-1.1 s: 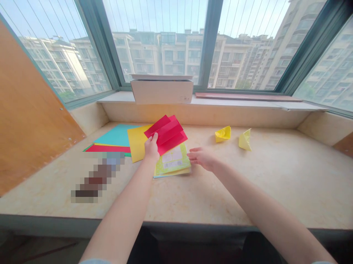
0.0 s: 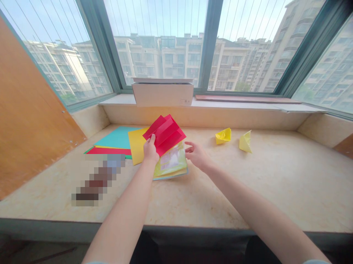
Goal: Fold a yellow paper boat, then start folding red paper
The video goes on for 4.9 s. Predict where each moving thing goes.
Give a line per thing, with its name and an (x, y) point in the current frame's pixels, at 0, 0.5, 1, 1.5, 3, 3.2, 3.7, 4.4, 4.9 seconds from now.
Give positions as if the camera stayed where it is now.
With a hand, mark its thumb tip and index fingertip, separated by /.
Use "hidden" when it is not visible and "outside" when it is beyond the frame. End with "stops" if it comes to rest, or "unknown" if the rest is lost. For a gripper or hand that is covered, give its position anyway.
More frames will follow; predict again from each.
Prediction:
creased red paper: (168, 136) (192, 143) (203, 162) (170, 132) (216, 160) (217, 160) (225, 165) (225, 173) (212, 163)
small stack of red square sheets: (162, 126) (187, 127) (198, 145) (199, 136) (192, 137) stops
left hand: (155, 133)/(156, 134) (179, 137)/(181, 139) (194, 154)/(195, 156) (159, 130)/(162, 135) (216, 161)/(216, 160) (220, 168)/(219, 167) (224, 173)/(225, 174) (226, 179)/(227, 178) (215, 159)/(215, 162)
right hand: (181, 153)/(182, 144) (209, 138)/(201, 134) (209, 144)/(204, 142) (203, 135)/(204, 133) (219, 171)/(215, 170) (219, 172)/(213, 172) (227, 161)/(223, 161) (227, 160)/(226, 162) (219, 164)/(221, 171)

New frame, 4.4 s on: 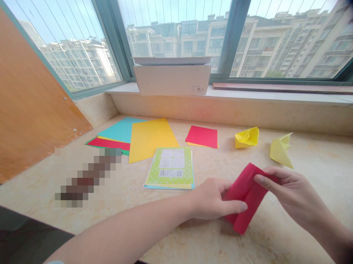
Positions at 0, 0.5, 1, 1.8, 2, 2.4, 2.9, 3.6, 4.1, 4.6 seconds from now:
creased red paper: (246, 197) (227, 177) (223, 172) (230, 183) (230, 182) (230, 187) (238, 190) (253, 196) (252, 196) (262, 199)
left hand: (247, 209)/(249, 205) (232, 174)/(231, 177) (227, 168)/(226, 169) (235, 173)/(231, 171) (235, 172)/(228, 163) (236, 179)/(230, 164) (234, 179)/(240, 171) (235, 176)/(238, 169) (233, 175)/(236, 168) (235, 175)/(236, 174)
right hand: (253, 178)/(249, 179) (238, 182)/(239, 191) (233, 191)/(234, 197) (237, 183)/(234, 193) (239, 180)/(232, 188) (241, 184)/(240, 161) (241, 180)/(241, 160) (259, 172)/(249, 170) (260, 175)/(250, 170) (269, 175)/(263, 175)

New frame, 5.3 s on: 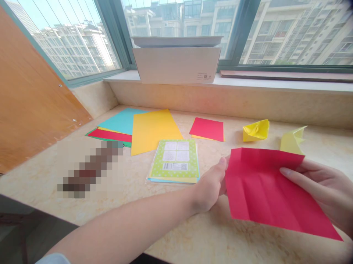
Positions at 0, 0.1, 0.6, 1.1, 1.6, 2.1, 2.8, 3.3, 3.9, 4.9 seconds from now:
creased red paper: (271, 191) (272, 191) (271, 189) (254, 184) (253, 188) (255, 197) (255, 206) (247, 199) (246, 200) (244, 191)
left hand: (227, 156)/(254, 159) (230, 158)/(253, 154) (243, 171)/(249, 152) (249, 174)/(231, 146) (246, 171)/(239, 150) (262, 189)/(256, 171) (264, 192)/(259, 186) (243, 175)/(242, 175) (248, 199)/(241, 189) (247, 205)/(246, 189)
right hand: (280, 176)/(272, 160) (280, 172)/(273, 161) (276, 172)/(267, 157) (289, 170)/(258, 152) (265, 168)/(261, 147) (255, 175)/(246, 168) (254, 182)/(242, 174) (245, 176)/(236, 172) (240, 178)/(236, 172) (239, 169)/(240, 168)

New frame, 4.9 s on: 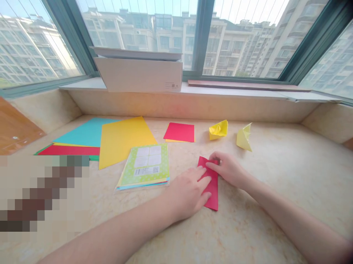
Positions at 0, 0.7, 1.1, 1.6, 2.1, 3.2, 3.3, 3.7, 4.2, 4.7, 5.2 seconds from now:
creased red paper: (210, 183) (210, 185) (208, 188) (207, 188) (206, 188) (207, 189) (207, 190) (211, 191) (209, 188) (215, 193) (212, 189)
left hand: (211, 195)/(211, 182) (212, 199)/(205, 178) (210, 196)/(204, 179) (209, 195)/(202, 180) (208, 195)/(203, 178) (213, 171)/(211, 176) (213, 172)/(211, 177) (203, 161)/(210, 178) (208, 165)/(209, 166) (212, 169)/(208, 168) (213, 170)/(201, 167)
right hand: (205, 165)/(207, 165) (206, 166)/(203, 164) (207, 167)/(206, 171) (210, 172)/(203, 176) (211, 172)/(202, 169) (213, 173)/(204, 170) (212, 173)/(204, 171) (214, 172)/(206, 172) (215, 171)/(206, 170) (213, 170)/(206, 167) (215, 173)/(209, 170)

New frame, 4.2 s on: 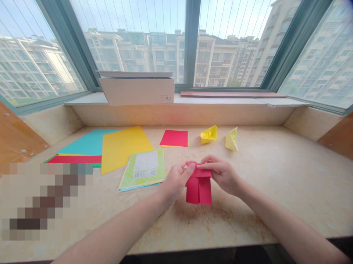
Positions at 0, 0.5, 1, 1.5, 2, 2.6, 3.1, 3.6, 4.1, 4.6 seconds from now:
creased red paper: (199, 184) (203, 187) (201, 184) (208, 188) (203, 185) (200, 186) (200, 182) (203, 183) stops
left hand: (196, 163)/(199, 166) (199, 167)/(198, 167) (199, 167)/(192, 166) (197, 167)/(195, 171) (200, 166)/(201, 175) (197, 166)/(197, 176) (196, 164)/(197, 170) (194, 169)/(197, 167) (197, 166)/(201, 172) (195, 165)/(196, 175)
right hand: (204, 170)/(196, 169) (202, 169)/(196, 167) (203, 170)/(199, 169) (207, 170)/(203, 175) (208, 171)/(200, 170) (201, 167)/(199, 171) (203, 165)/(201, 169) (204, 165)/(203, 169) (204, 166)/(204, 172) (205, 166)/(205, 174)

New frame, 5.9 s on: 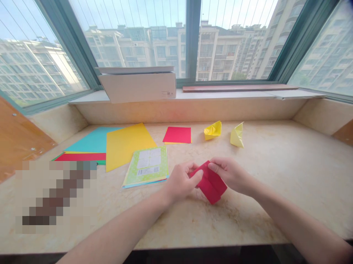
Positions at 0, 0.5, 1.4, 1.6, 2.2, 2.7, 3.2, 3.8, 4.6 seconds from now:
creased red paper: (210, 183) (215, 192) (213, 199) (211, 195) (204, 168) (213, 183) (208, 178) (210, 179) (205, 173)
left hand: (205, 171)/(204, 176) (209, 174)/(208, 180) (212, 182)/(207, 188) (212, 179)/(207, 185) (199, 160)/(198, 161) (214, 192)/(217, 188) (215, 187)/(212, 187) (205, 166)/(215, 188) (206, 165)/(209, 168)
right hand: (206, 165)/(209, 177) (212, 167)/(205, 164) (212, 173)/(206, 177) (212, 167)/(204, 174) (207, 173)/(200, 162) (207, 174)/(207, 173) (203, 174)/(202, 180) (206, 172)/(199, 173) (216, 173)/(201, 160)

